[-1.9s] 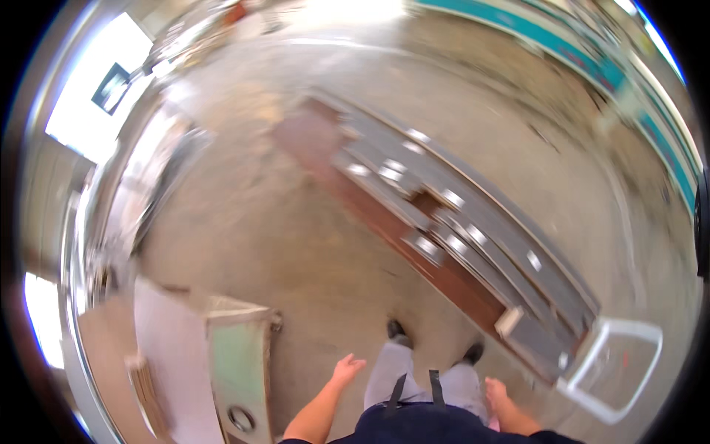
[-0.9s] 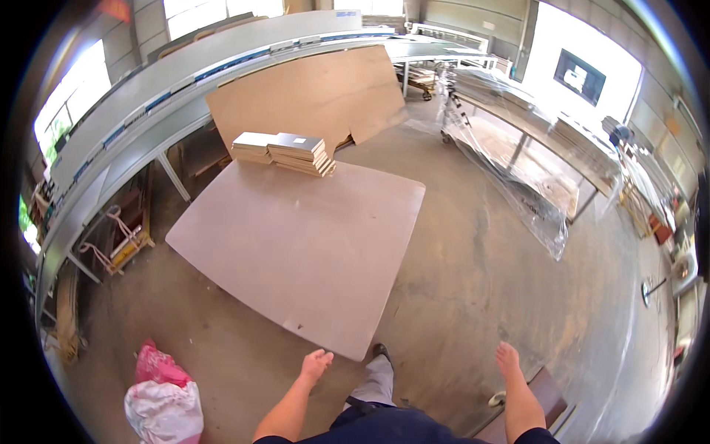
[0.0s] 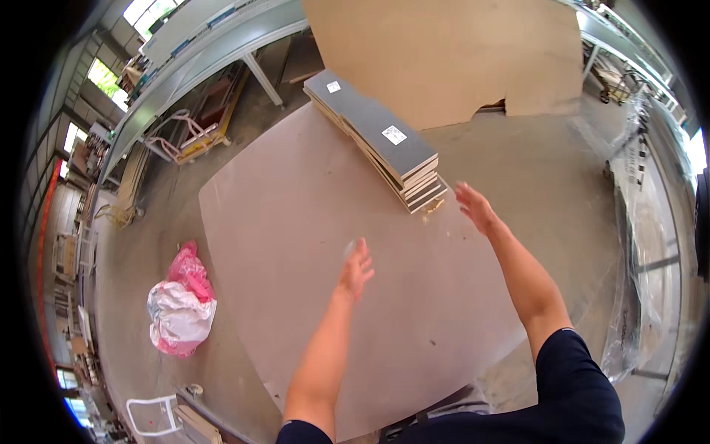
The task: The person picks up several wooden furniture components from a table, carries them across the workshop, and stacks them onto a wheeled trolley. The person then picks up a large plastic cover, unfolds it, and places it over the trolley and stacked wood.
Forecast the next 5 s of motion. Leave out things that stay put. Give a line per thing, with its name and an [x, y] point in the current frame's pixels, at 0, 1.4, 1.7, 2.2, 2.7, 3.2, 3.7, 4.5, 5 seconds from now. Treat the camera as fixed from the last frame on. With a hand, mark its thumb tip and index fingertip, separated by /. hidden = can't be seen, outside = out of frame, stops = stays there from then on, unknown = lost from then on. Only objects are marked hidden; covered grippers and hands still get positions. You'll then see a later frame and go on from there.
stack of grey wooden panels with white label: [394, 147] [419, 375] [408, 413] outside outside outside [242, 443] outside outside
left hand: [363, 238]/[361, 240] [380, 376]/[400, 353] [370, 418]/[378, 395] outside outside unknown
right hand: [469, 184]/[461, 185] [432, 335]/[417, 342] [416, 379]/[403, 386] outside outside [246, 443]/outside [240, 433]/[245, 437] [276, 420]/[288, 413] [305, 416]/[319, 407]

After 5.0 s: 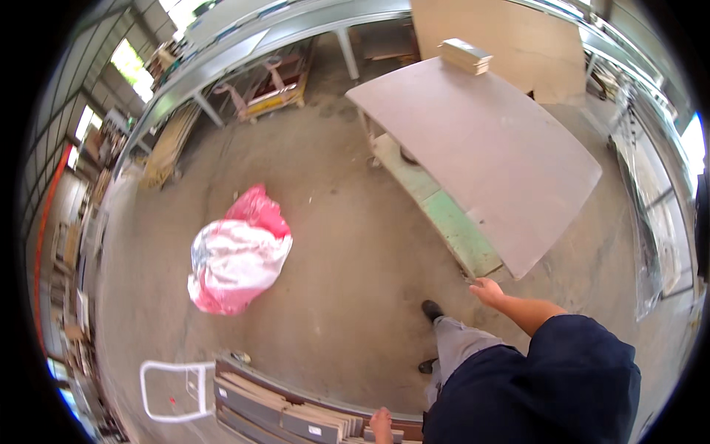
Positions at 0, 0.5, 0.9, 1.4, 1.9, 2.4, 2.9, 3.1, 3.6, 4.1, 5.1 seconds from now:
stack of short grey wooden panels with white label: [465, 55] [465, 55] [465, 55] [465, 55] [465, 55] [466, 55] [460, 74] [433, 98] [403, 148] [414, 265] outside
left hand: [384, 409]/[386, 412] [360, 336]/[360, 340] [342, 235]/[342, 235] [366, 108]/[366, 111] [417, 56]/[415, 67] [448, 44]/[443, 56] [434, 71]/[435, 79] [410, 88]/[415, 97] [413, 126]/[415, 140] [465, 241]/[456, 251] [561, 429]/[555, 424]
right hand: [472, 289]/[478, 281] [483, 217]/[484, 218] [466, 170]/[476, 178] [487, 154]/[493, 169] [491, 97]/[493, 110] [497, 67]/[494, 81] [482, 89]/[481, 95] [453, 117]/[449, 125] [406, 177]/[416, 186] [381, 296]/[393, 304] outside

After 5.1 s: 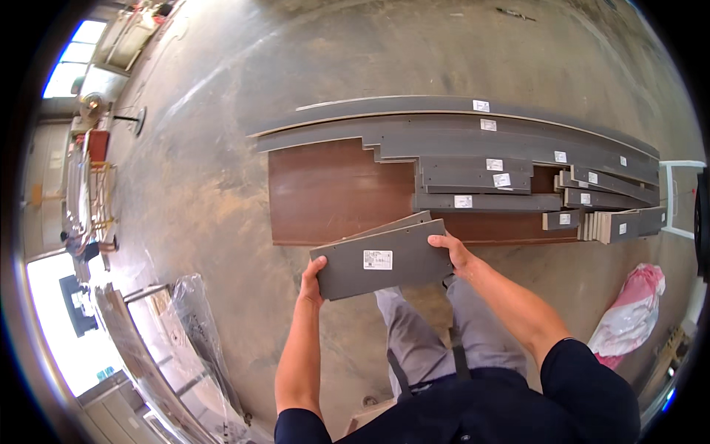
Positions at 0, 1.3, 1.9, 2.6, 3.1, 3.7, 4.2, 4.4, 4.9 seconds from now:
stack of short grey wooden panels with white label: [380, 259] [356, 224] [356, 214] [369, 207] stops
left hand: [324, 256]/[331, 250] [334, 240]/[325, 233] [329, 224]/[325, 220] [351, 285]/[345, 273] [476, 268]/[470, 266] [582, 312]/[579, 305] [528, 351]/[514, 348] [549, 336]/[534, 330] [611, 243]/[599, 249]
right hand: [432, 240]/[422, 228] [395, 243]/[406, 231] [397, 232]/[407, 230] [443, 340]/[452, 336] [509, 371]/[509, 370] [545, 381]/[546, 379] [627, 310]/[632, 296] [628, 290]/[635, 264] [617, 224]/[613, 206]

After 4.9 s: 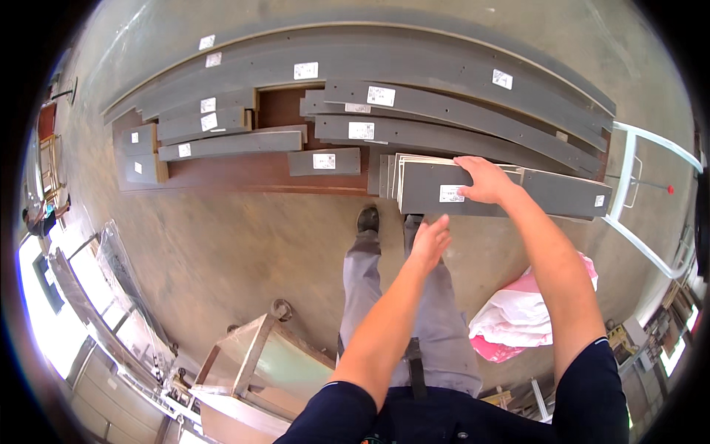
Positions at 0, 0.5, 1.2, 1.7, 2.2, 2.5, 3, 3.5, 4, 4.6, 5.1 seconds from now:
stack of grey wooden panels with white label: [457, 189] [423, 195] [228, 194] [231, 175] [223, 172] stops
large red and white plastic cover: [521, 313] [521, 313] [521, 313] [521, 313] [521, 313] [521, 313] [521, 313] [521, 313] [536, 310] [521, 366] [496, 443]
left hand: [445, 218]/[436, 220] [416, 211]/[427, 210] [207, 203]/[219, 191] [226, 182]/[238, 185] [317, 265]/[312, 262] [338, 316]/[326, 296] [377, 342]/[372, 321] [413, 368]/[408, 351] [466, 371]/[457, 361] [461, 419]/[462, 415] outside
right hand: [464, 190]/[461, 157] [436, 196]/[430, 171] [293, 234]/[292, 208] [387, 288]/[396, 270] [442, 303]/[453, 293] [438, 310]/[444, 302] [421, 363]/[424, 361] [474, 359]/[479, 360] [521, 319]/[526, 315] [481, 392]/[473, 387] [496, 379]/[484, 370]

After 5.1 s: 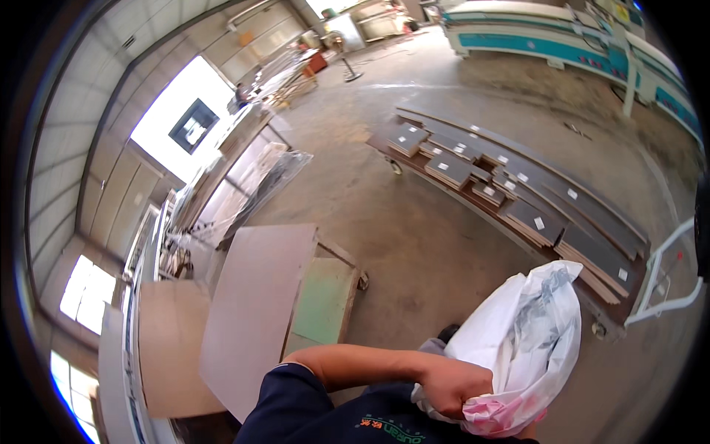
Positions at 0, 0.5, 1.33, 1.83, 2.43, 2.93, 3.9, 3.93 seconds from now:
large red and white plastic cover: [516, 344] [432, 297] [535, 374] outside outside [502, 364] [432, 240] [429, 239]
left hand: [467, 420]/[470, 409] [324, 293]/[327, 291] [411, 208]/[427, 210] unknown
right hand: [516, 356]/[507, 349] [553, 354]/[540, 340] unknown

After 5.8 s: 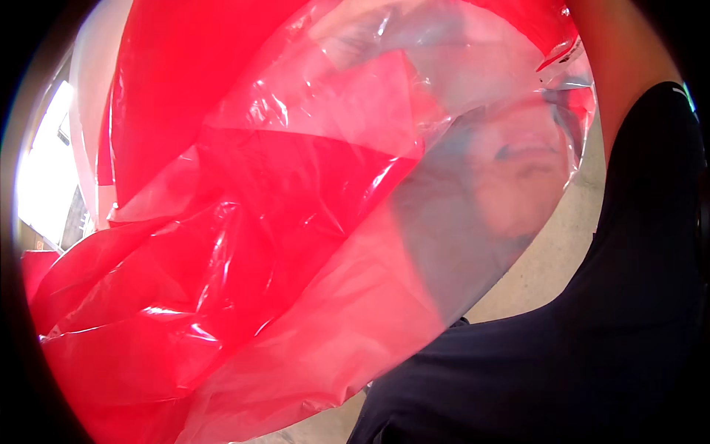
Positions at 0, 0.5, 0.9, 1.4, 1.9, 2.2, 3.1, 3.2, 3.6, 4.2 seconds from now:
large red and white plastic cover: [300, 211] [236, 245] [216, 267] [257, 312] [245, 323] [254, 327] [222, 369] [216, 375] [220, 379] [238, 352]
left hand: [115, 372]/[112, 365] [98, 346]/[98, 343] [103, 418]/[105, 416] [240, 437]/[255, 438] [245, 360]/[239, 375] [262, 366]/[258, 376] [200, 425]/[202, 422] [200, 422]/[204, 422] [213, 425]/[213, 427] [200, 377]/[202, 378]

